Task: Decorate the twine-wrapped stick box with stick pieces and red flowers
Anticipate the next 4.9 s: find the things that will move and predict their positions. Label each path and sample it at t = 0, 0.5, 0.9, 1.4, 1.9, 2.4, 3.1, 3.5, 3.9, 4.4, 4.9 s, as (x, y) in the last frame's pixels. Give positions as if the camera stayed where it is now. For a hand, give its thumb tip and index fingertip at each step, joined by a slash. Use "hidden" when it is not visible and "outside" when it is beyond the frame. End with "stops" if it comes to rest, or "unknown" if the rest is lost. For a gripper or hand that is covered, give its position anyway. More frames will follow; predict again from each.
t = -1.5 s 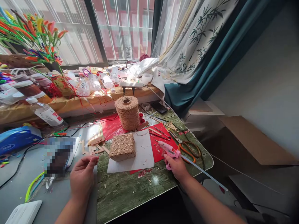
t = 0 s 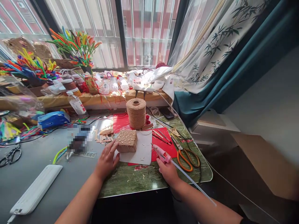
pink hot glue gun: (166, 154) (164, 155) (166, 154) (166, 152) (166, 153) (166, 152) (168, 152) (168, 152) (172, 150) (175, 151) (174, 152)
left hand: (118, 154)/(119, 143) (117, 154)/(118, 145) (124, 149)/(121, 129) (129, 146)/(134, 128) (118, 144)/(119, 131) (126, 150)/(123, 126) (124, 143)/(120, 125) (123, 153)/(120, 135) (126, 161)/(129, 151) (154, 154)/(159, 150) (156, 159)/(158, 160)

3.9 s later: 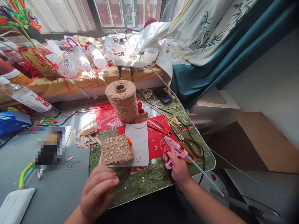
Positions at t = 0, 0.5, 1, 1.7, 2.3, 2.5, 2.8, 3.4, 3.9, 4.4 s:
pink hot glue gun: (175, 149) (178, 150) (177, 151) (169, 153) stops
left hand: (116, 179)/(117, 170) (153, 154)/(158, 148) (156, 161)/(158, 162) (123, 174)/(124, 173) (137, 168)/(135, 167) (138, 164)/(136, 165) (138, 162)/(135, 166) (137, 162)/(135, 166) (137, 163)/(136, 166) (144, 167)/(143, 169)
right hand: (167, 152)/(167, 151) (172, 152)/(170, 151) (170, 153)/(168, 153) (162, 156)/(161, 154) stops

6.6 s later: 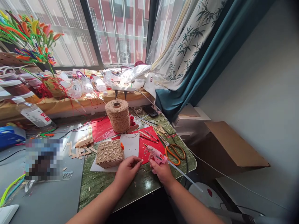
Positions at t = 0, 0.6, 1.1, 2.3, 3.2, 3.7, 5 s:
pink hot glue gun: hidden (158, 164) (157, 164) (157, 164) (158, 164) (168, 156) (168, 157)
left hand: (142, 162)/(142, 163) (140, 162)/(140, 163) (139, 162)/(139, 163) (139, 161)/(139, 162) (139, 161)/(139, 162) (139, 163)/(140, 164) (93, 156)/(99, 154)

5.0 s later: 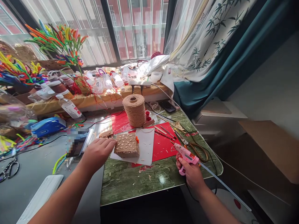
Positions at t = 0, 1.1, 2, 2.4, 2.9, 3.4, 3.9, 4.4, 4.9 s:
pink hot glue gun: (186, 156) (186, 156) (185, 155) (185, 155) (182, 155) (179, 154) (180, 155) (179, 154) (182, 155)
left hand: (113, 146)/(117, 144) (118, 140)/(122, 133) (118, 140)/(121, 133) (108, 133)/(113, 130) (99, 130)/(102, 132) (101, 130)/(100, 130) (110, 138)/(114, 133) (133, 155)/(130, 127) (142, 150)/(139, 125)
right hand: (179, 157)/(178, 157) (178, 157)/(177, 157) (179, 157)/(177, 156) (178, 156)/(177, 157) (174, 156)/(174, 157) (172, 156)/(172, 157) (173, 156)/(173, 156) (172, 156)/(173, 156) (175, 156)/(174, 156)

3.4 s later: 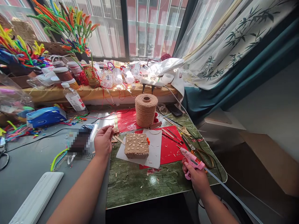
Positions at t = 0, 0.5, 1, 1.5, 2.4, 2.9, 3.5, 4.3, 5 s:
left hand: (112, 127)/(110, 127) (123, 137)/(126, 131) (149, 158)/(148, 128) (157, 153)/(153, 127) (112, 115)/(115, 125) (154, 155)/(152, 129) (150, 148)/(149, 126) unknown

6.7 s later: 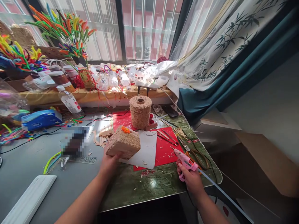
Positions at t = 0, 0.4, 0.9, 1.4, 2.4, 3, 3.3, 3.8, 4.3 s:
twine-wrapped stick box: (123, 143) (124, 144) (126, 147) (123, 153) (121, 133) (112, 138) (110, 141) (114, 146) (120, 146)
left hand: (122, 151)/(115, 139) (123, 151)/(114, 139) (127, 155)/(131, 143) (126, 165)/(130, 159) (115, 136)/(110, 126) (92, 131)/(110, 127) (93, 133)/(112, 129) (100, 133)/(114, 134) (102, 138)/(115, 135)

